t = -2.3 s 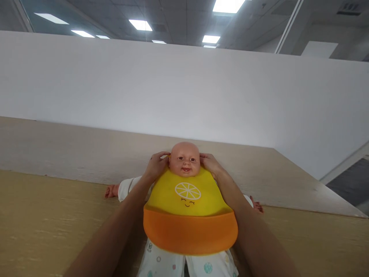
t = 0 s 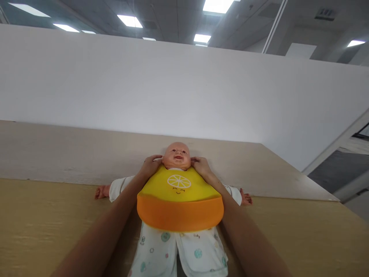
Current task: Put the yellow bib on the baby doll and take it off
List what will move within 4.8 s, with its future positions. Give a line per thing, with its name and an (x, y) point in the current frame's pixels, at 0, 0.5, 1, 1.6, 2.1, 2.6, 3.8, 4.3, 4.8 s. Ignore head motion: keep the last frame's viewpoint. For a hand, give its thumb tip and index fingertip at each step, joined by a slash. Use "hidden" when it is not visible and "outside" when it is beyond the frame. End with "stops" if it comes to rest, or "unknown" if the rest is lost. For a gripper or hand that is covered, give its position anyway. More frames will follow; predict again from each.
yellow bib with orange pocket: (180, 195) (177, 190) (176, 188) (178, 187) (179, 192) (175, 188) stops
left hand: (163, 161)/(165, 160) (161, 166)/(162, 164) (159, 168)/(160, 165) (152, 177)/(154, 172) (148, 198)/(148, 194) unknown
right hand: (191, 164)/(187, 162) (195, 172)/(194, 166) (195, 170)/(195, 167) (208, 175)/(206, 173) (212, 195)/(210, 188) (211, 194)/(209, 187) (212, 199)/(211, 194) (213, 202)/(211, 195) (225, 202)/(219, 198)

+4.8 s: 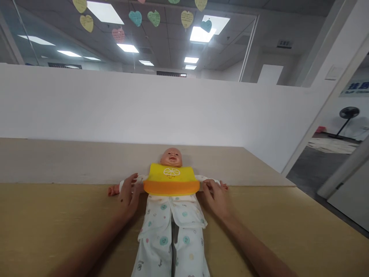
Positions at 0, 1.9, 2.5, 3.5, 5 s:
left hand: (138, 186)/(137, 176) outside outside outside outside
right hand: (205, 185)/(203, 185) (221, 244)/(216, 228) (221, 243)/(216, 229) stops

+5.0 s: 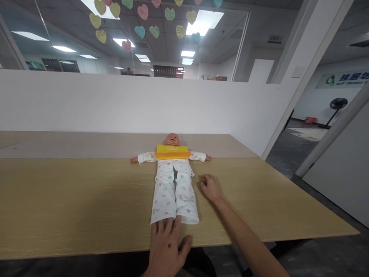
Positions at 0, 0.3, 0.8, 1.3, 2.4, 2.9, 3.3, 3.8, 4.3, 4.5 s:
left hand: (185, 235)/(180, 218) (185, 236)/(180, 217) (185, 236)/(182, 218) (184, 237)/(182, 218) (185, 236)/(182, 218) (186, 234)/(183, 218) stops
right hand: (203, 183)/(201, 179) (203, 183)/(201, 179) (203, 183)/(201, 181) (204, 183)/(201, 181) (203, 183)/(200, 181) (203, 183)/(200, 181) (203, 183)/(200, 182) (200, 187)/(197, 183) (192, 215)/(186, 212) (193, 220)/(184, 210)

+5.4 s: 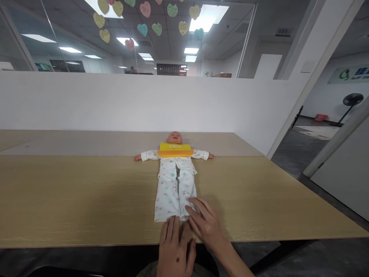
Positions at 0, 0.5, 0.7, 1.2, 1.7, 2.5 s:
yellow bib with orange pocket: (175, 150) (175, 150) (175, 150) (175, 150) (174, 154) (175, 161)
left hand: (190, 243)/(190, 224) (175, 242)/(181, 228) (160, 204)/(163, 198) (156, 148)/(157, 147) unknown
right hand: (193, 216)/(185, 209) (195, 221)/(187, 217) (200, 205)/(194, 203) (197, 150)/(196, 148) (186, 139)/(186, 141) (187, 143)/(184, 142)

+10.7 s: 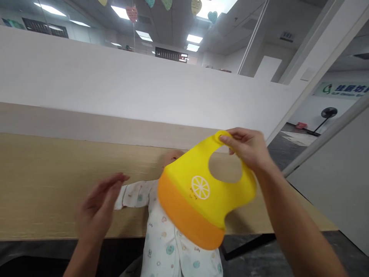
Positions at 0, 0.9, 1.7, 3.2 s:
yellow bib with orange pocket: (202, 187) (241, 157) (246, 181) (247, 182)
left hand: (125, 183)/(127, 177) (143, 210)/(146, 214) (141, 211)/(144, 214) unknown
right hand: (219, 138)/(221, 138) (265, 130)/(268, 132) (283, 187)/(289, 187) unknown

